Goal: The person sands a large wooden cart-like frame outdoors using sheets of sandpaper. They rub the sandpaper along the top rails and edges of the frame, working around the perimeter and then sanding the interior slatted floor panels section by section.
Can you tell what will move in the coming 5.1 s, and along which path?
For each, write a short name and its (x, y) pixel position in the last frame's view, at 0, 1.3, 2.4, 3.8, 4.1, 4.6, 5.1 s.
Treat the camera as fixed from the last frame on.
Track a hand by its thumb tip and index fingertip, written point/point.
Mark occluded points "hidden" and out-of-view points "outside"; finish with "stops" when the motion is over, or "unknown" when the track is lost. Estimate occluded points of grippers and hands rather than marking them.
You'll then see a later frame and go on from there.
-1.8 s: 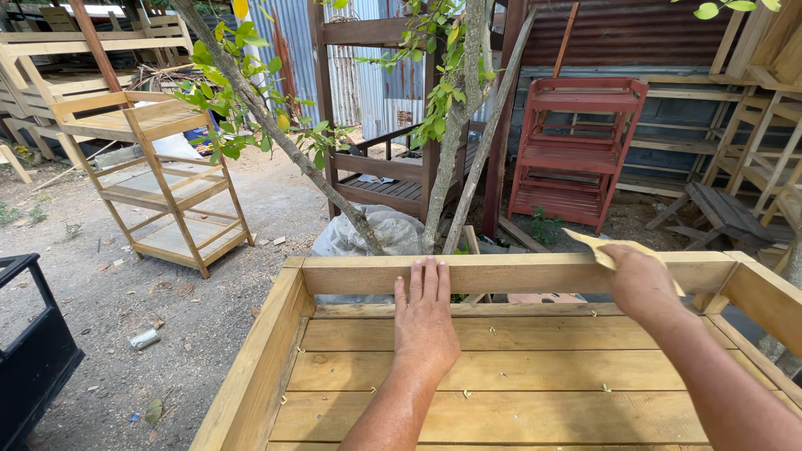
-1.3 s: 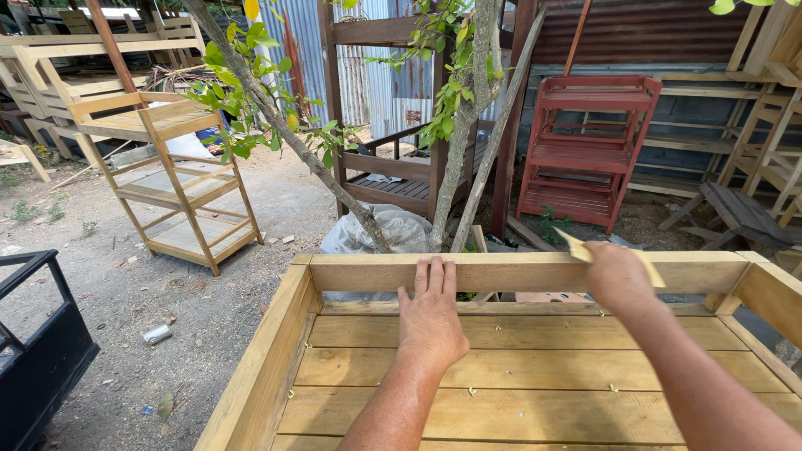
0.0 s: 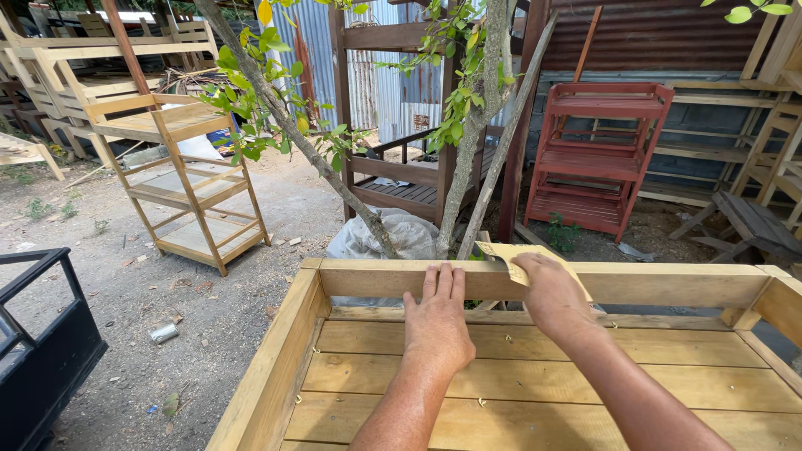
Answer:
yellow sandpaper sheet: (534, 264) (418, 260) (406, 260) (342, 252) (343, 259) (341, 255) (336, 252)
left hand: (455, 340)/(455, 267) (380, 335)/(348, 282) (356, 326)/(324, 285) (352, 336)/(318, 284) (353, 330)/(323, 293) (346, 331)/(311, 283) (348, 337)/(313, 285)
right hand: (539, 281)/(517, 258) (417, 271)/(400, 258) (412, 280)/(384, 260) (335, 282)/(329, 263) (333, 288)/(321, 263) (324, 280)/(318, 257) (327, 284)/(322, 265)

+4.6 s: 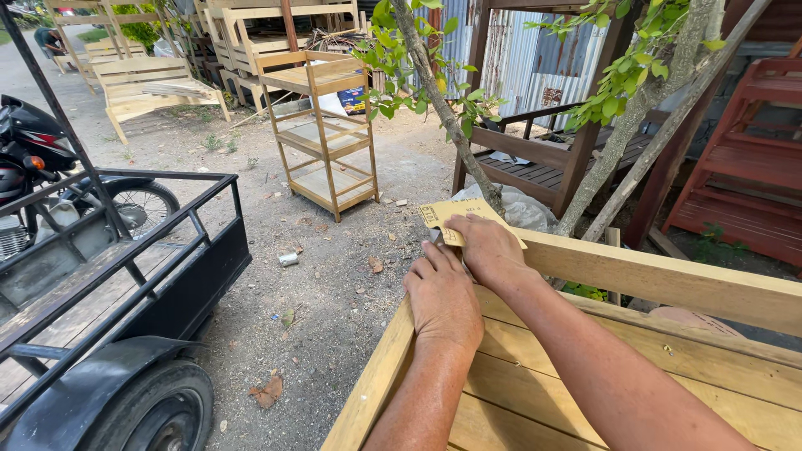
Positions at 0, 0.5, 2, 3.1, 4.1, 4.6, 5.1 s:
yellow sandpaper sheet: (467, 222) (461, 218) (464, 218) (433, 245) (420, 256) (396, 284) (350, 367)
left hand: (460, 297)/(436, 243) (462, 303)/(437, 245) (464, 305)/(435, 245) (422, 315)/(391, 286) (348, 434)/(320, 404) (363, 425)/(327, 400) (373, 405)/(347, 398)
right hand: (446, 243)/(444, 220) (448, 247)/(444, 228) (444, 243)/(438, 222) (456, 278)/(419, 255) (430, 292)/(396, 263) (423, 324)/(379, 298) (374, 395)/(336, 379)

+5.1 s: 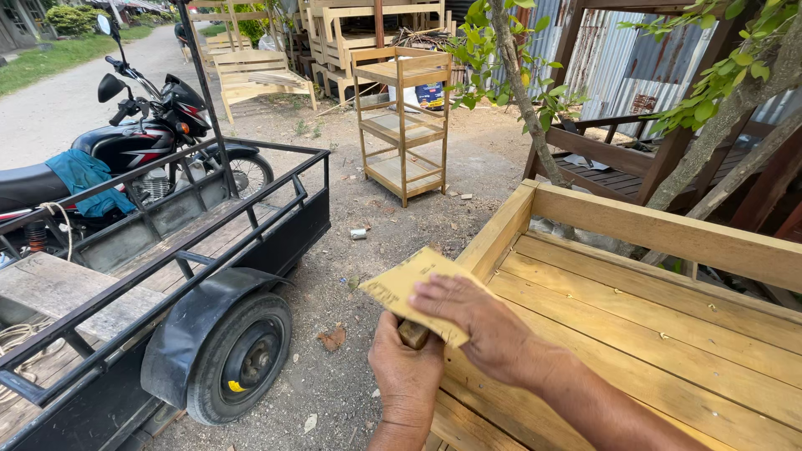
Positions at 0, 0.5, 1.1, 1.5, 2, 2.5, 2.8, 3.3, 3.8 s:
yellow sandpaper sheet: (424, 292) (399, 323) (453, 271) (402, 327) (415, 333) (440, 295) (424, 323) (459, 257) (463, 255)
left hand: (438, 325)/(418, 317) (422, 309)/(426, 302) (446, 344)/(432, 330) (424, 314)/(429, 309) (424, 315)/(426, 307) (415, 372)/(412, 349) (402, 377)/(404, 353) (405, 370)/(400, 354) (401, 369)/(395, 353)
right hand: (440, 318)/(413, 298) (441, 358)/(401, 326) (484, 315)/(439, 289) (416, 385)/(388, 349) (417, 369)/(400, 329) (433, 353)/(434, 307) (431, 363)/(414, 323) (478, 300)/(441, 267) (476, 291)/(441, 259)

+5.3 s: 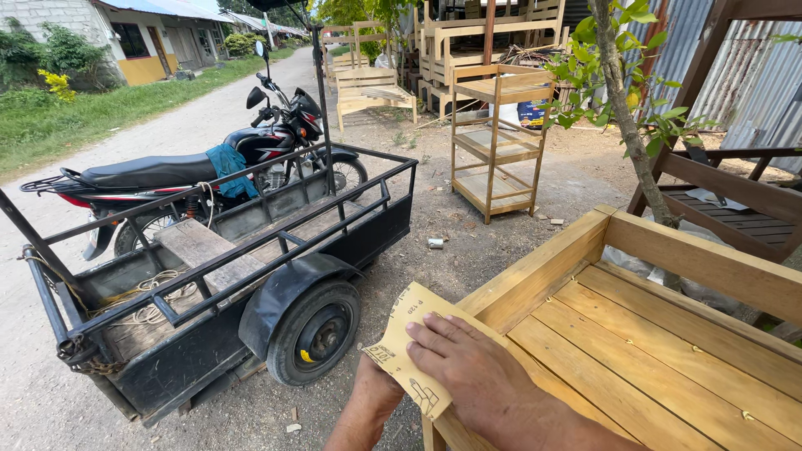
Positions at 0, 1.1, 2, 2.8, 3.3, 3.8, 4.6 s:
yellow sandpaper sheet: (424, 345) (430, 334) (427, 333) (405, 323) (416, 307) (408, 303) (411, 310)
left hand: (426, 363)/(420, 340) (462, 356)/(471, 298) (470, 353)/(474, 303) (438, 325)/(437, 285) (423, 343)/(415, 297) (422, 337)/(406, 295) (427, 334)/(406, 301)
right hand: (436, 373)/(407, 342) (533, 310)/(564, 267) (546, 295)/(543, 287) (540, 292)/(533, 291) (531, 290)/(531, 283) (520, 289)/(526, 277) (499, 296)/(517, 257)

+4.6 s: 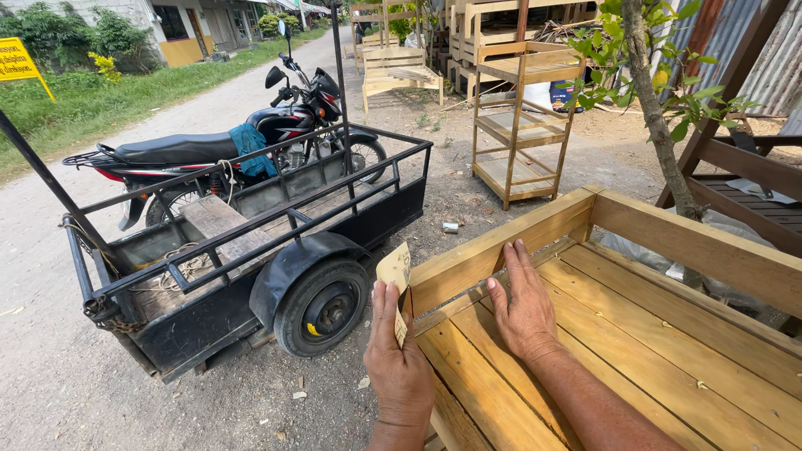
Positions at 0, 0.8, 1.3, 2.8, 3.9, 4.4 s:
yellow sandpaper sheet: (395, 287) (392, 294) (373, 287) (399, 296) (476, 272) (539, 234)
left hand: (409, 310)/(391, 279) (408, 322)/(387, 285) (381, 272)/(394, 296) (413, 341)/(426, 310) (492, 313)/(508, 287) (558, 279)/(568, 259)
right hand: (490, 279)/(512, 241) (491, 281)/(512, 241) (491, 279)/(510, 241) (554, 278)/(562, 258) (569, 293)/(569, 284) (626, 329)/(659, 317)

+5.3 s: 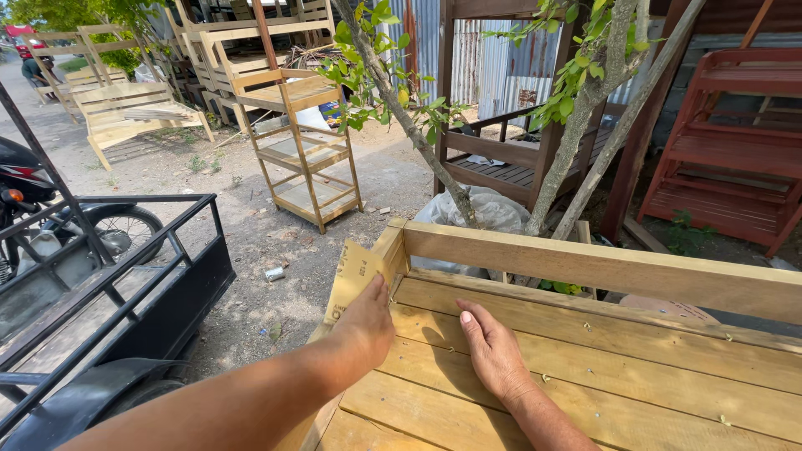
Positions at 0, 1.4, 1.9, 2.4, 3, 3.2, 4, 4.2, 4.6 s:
yellow sandpaper sheet: (357, 284) (361, 281) (333, 320) (378, 264) (342, 303) (352, 287) (306, 338) (273, 382) (320, 316)
left hand: (373, 344)/(378, 312) (385, 340)/(390, 310) (353, 392)/(353, 362) (387, 325)/(399, 304) (365, 362)/(362, 343) (374, 350)/(378, 324) (341, 408)/(341, 380) outside/(303, 436) (353, 377)/(344, 363)
right hand: (466, 314)/(462, 301) (468, 317)/(459, 310) (466, 316)/(459, 311) (463, 320)/(458, 316) (454, 318)/(451, 314) (452, 318)/(448, 306) (450, 309)/(441, 305) stops

